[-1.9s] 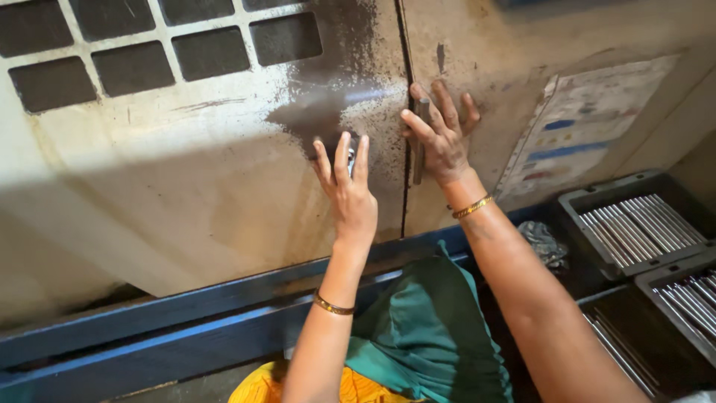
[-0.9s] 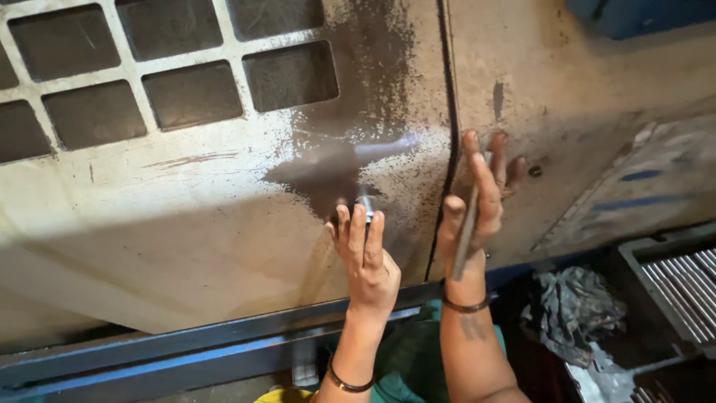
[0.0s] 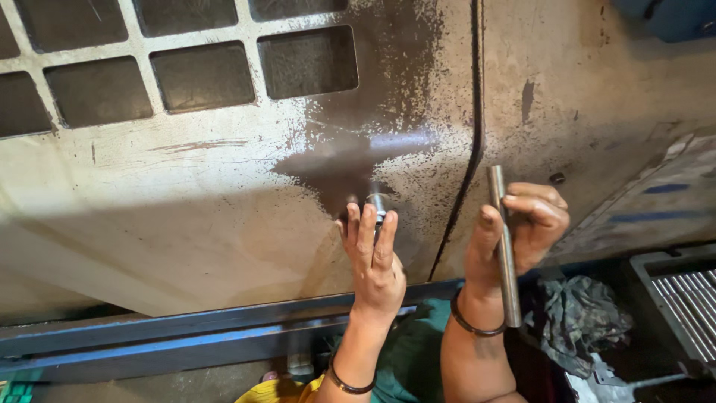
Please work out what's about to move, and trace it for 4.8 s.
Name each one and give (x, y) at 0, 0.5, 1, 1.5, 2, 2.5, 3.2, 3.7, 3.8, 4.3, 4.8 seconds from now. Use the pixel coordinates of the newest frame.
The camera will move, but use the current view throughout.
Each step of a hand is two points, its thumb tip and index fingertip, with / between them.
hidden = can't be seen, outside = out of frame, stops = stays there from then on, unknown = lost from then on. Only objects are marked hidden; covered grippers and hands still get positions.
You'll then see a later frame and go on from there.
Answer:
steel rod: (505, 246) (498, 236) (493, 235) (494, 238) (487, 235) (485, 233) (506, 241) (475, 227) stops
right hand: (481, 206)/(513, 201) (472, 192)/(499, 194) (467, 190)/(493, 194) (465, 192)/(488, 196) (457, 190)/(481, 194) (458, 189)/(483, 191) (491, 225)/(516, 176) (465, 206)/(474, 169) (463, 208)/(470, 174) stops

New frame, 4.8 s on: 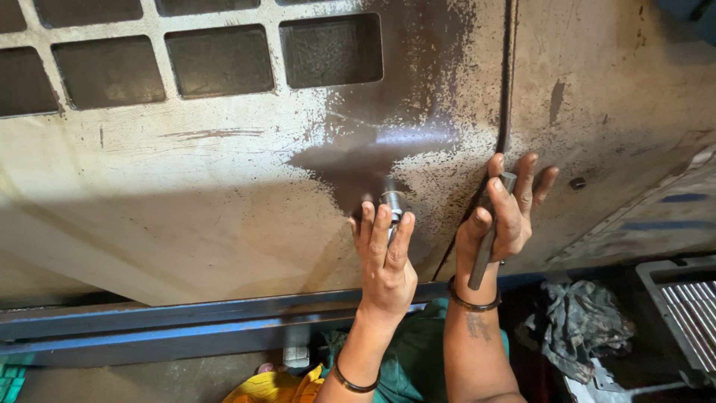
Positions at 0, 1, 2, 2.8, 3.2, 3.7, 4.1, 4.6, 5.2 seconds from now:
steel rod: (490, 232) (490, 233) (491, 233) (490, 233) (489, 232) (489, 233) (488, 235) (480, 239) (438, 242)
sliding machine door with grid window: (217, 157) (217, 157) (217, 157) (217, 157) (217, 157) (217, 157) (217, 157) (220, 165) (191, 169)
left hand: (397, 235)/(413, 217) (396, 237)/(412, 219) (405, 240)/(407, 220) (395, 237)/(406, 219) (393, 236)/(405, 219) (393, 238)/(406, 221) (395, 241)/(405, 225) (408, 247)/(416, 227) (379, 254)/(385, 236)
right hand: (484, 208)/(488, 179) (483, 209)/(487, 179) (485, 209)/(488, 179) (484, 210)/(488, 180) (483, 210)/(487, 180) (483, 211)/(487, 182) (484, 213)/(492, 186) (489, 210)/(504, 176) (449, 222)/(468, 189)

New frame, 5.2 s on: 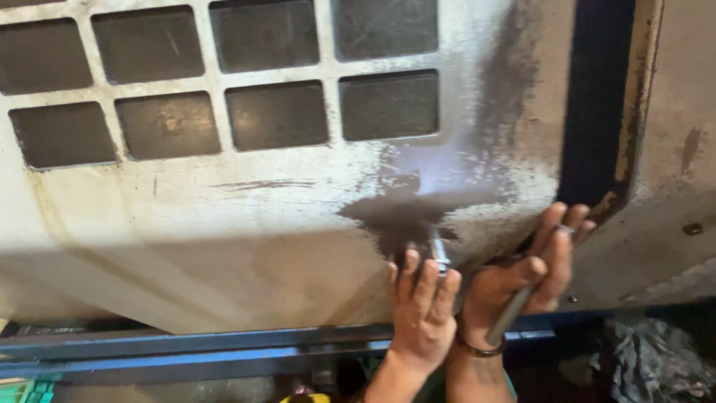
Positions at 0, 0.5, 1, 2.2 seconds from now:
steel rod: (526, 289) (448, 300) (526, 258) (428, 96)
sliding machine door with grid window: (268, 206) (170, 194) (70, 190) (44, 215)
left hand: (439, 288)/(455, 273) (348, 275)/(354, 266) (279, 295)/(279, 279) (271, 308)/(273, 301)
right hand: (540, 269)/(559, 233) (438, 276)/(453, 243) (528, 264)/(434, 240) (464, 80)/(428, 80)

